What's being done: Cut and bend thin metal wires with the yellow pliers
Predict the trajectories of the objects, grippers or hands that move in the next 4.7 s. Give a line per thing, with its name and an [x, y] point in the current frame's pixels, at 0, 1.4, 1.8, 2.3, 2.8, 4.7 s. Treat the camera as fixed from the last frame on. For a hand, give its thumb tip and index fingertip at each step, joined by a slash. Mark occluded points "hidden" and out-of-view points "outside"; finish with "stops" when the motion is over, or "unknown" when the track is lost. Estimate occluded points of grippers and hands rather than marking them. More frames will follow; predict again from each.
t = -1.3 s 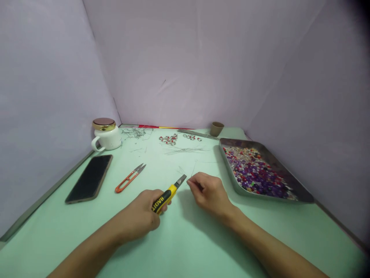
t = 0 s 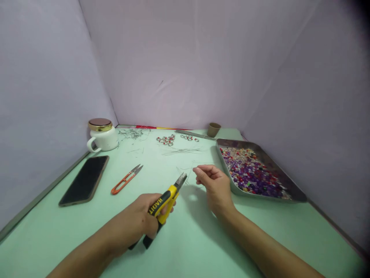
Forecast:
yellow and black pliers: [167, 202] [165, 197] [132, 172] [161, 191] [156, 194] [149, 178]
short thin metal wire: [190, 173] [184, 183] [185, 180] [184, 177] stops
left hand: [152, 236]/[160, 214] [147, 224]/[161, 215] [134, 192]/[141, 178] [147, 220]/[158, 209] [146, 221]/[152, 206] [142, 201]/[150, 191]
right hand: [195, 169]/[197, 169] [185, 181]/[183, 190] [189, 180]/[190, 189] [187, 182]/[186, 192] [185, 182]/[185, 193] [189, 186]/[193, 189]

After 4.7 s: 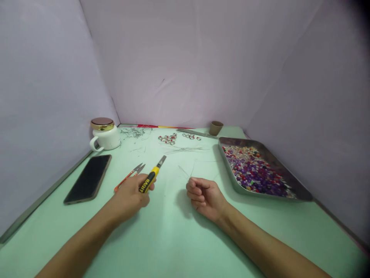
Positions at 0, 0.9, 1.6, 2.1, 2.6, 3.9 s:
yellow and black pliers: [151, 176] [157, 191] [155, 183] stops
short thin metal wire: [186, 173] [176, 188] [167, 197] [171, 201] [168, 206] [176, 206]
left hand: [145, 199]/[153, 189] [163, 193]/[164, 190] [168, 189]/[163, 197] [166, 188]/[170, 194] [169, 191]/[166, 203] [175, 210]/[173, 213]
right hand: [192, 184]/[196, 188] [179, 191]/[177, 202] [177, 192]/[166, 209] [173, 204]/[171, 214] [172, 204]/[172, 215] [177, 197]/[181, 201]

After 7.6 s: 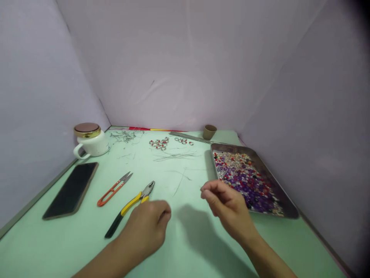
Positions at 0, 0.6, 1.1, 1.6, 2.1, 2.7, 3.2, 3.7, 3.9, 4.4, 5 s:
yellow and black pliers: [134, 204] [134, 204] [134, 204] [134, 204] [134, 204] [134, 204] [144, 201] [148, 208] [150, 202] [160, 209] [160, 207]
long curved thin metal wire: [202, 191] [208, 181] [180, 195] [181, 207] [179, 205] [179, 224] [189, 177] [192, 180] [191, 175] [191, 174] [188, 176]
right hand: [205, 190]/[203, 193] [208, 179]/[208, 185] [181, 192]/[182, 195] [182, 190]/[177, 194] [180, 192]/[181, 201] [180, 197]/[181, 202] [193, 182]/[194, 181] [189, 181]/[192, 184] [187, 178]/[192, 182] [184, 182]/[189, 188] [181, 186]/[186, 191]

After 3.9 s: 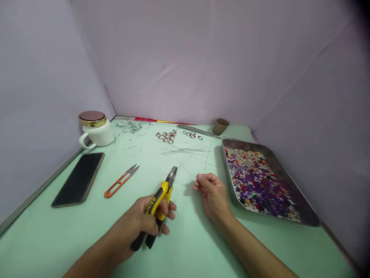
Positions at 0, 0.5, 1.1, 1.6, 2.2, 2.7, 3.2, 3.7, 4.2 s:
yellow and black pliers: [160, 201] [170, 206] [171, 206] [167, 204] [165, 200] [163, 197] [160, 197] [154, 190] [154, 191]
long curved thin metal wire: [203, 173] [205, 173] [201, 175] [191, 183] [204, 181] stops
left hand: [156, 231]/[165, 214] [155, 242]/[173, 212] [157, 240]/[174, 222] [150, 234]/[169, 221] [149, 230]/[166, 217] [148, 226]/[167, 206] [145, 224]/[163, 208] [141, 217]/[156, 204] [143, 220]/[157, 207]
right hand: [198, 176]/[203, 180] [196, 179]/[201, 187] [192, 183]/[198, 190] [191, 185]/[193, 185] [188, 189]/[190, 198] [188, 189]/[192, 199] [187, 192]/[191, 201] stops

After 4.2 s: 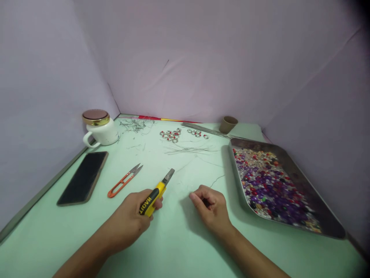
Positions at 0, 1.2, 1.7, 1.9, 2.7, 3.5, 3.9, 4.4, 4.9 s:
yellow and black pliers: [156, 194] [154, 190] [159, 201] [167, 209] [164, 202] [162, 201] [161, 202] [155, 199] [164, 207]
long curved thin metal wire: [210, 186] [210, 185] [209, 181] [208, 182] [204, 185] [202, 185] [200, 186] [186, 212] [186, 223]
left hand: [144, 224]/[159, 210] [142, 217]/[158, 200] [145, 229]/[164, 210] [152, 240]/[174, 222] [147, 231]/[166, 217] [145, 230]/[164, 217] [139, 232]/[159, 219] [135, 228]/[156, 213] [141, 238]/[163, 224]
right hand: [192, 195]/[196, 205] [192, 190]/[192, 199] [195, 187]/[192, 195] [196, 187]/[193, 195] [195, 188]/[193, 197] [197, 186]/[195, 194] [197, 188]/[197, 197] [200, 204]/[211, 209] [199, 213]/[209, 215]

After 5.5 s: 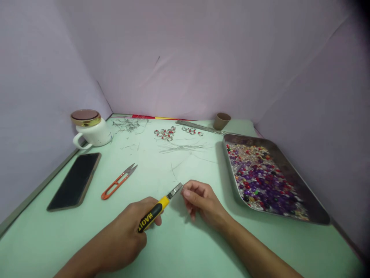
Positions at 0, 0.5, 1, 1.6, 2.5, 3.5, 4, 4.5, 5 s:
yellow and black pliers: [158, 208] [158, 205] [161, 208] [162, 209] [153, 200] [149, 196] [148, 197] [143, 193] [146, 192]
long curved thin metal wire: [186, 202] [189, 199] [189, 214] [187, 219] [191, 220] [203, 209] [205, 211] [204, 211] [204, 216]
left hand: [134, 240]/[157, 225] [139, 237]/[162, 220] [139, 238]/[162, 225] [142, 242]/[168, 223] [137, 229]/[155, 214] [131, 228]/[148, 213] [135, 228]/[148, 213] [132, 224]/[146, 210] [134, 222]/[148, 208]
right hand: [184, 191]/[183, 196] [188, 185]/[188, 192] [185, 187]/[186, 194] [184, 187]/[185, 193] [185, 190]/[185, 196] [188, 187]/[188, 193] stops

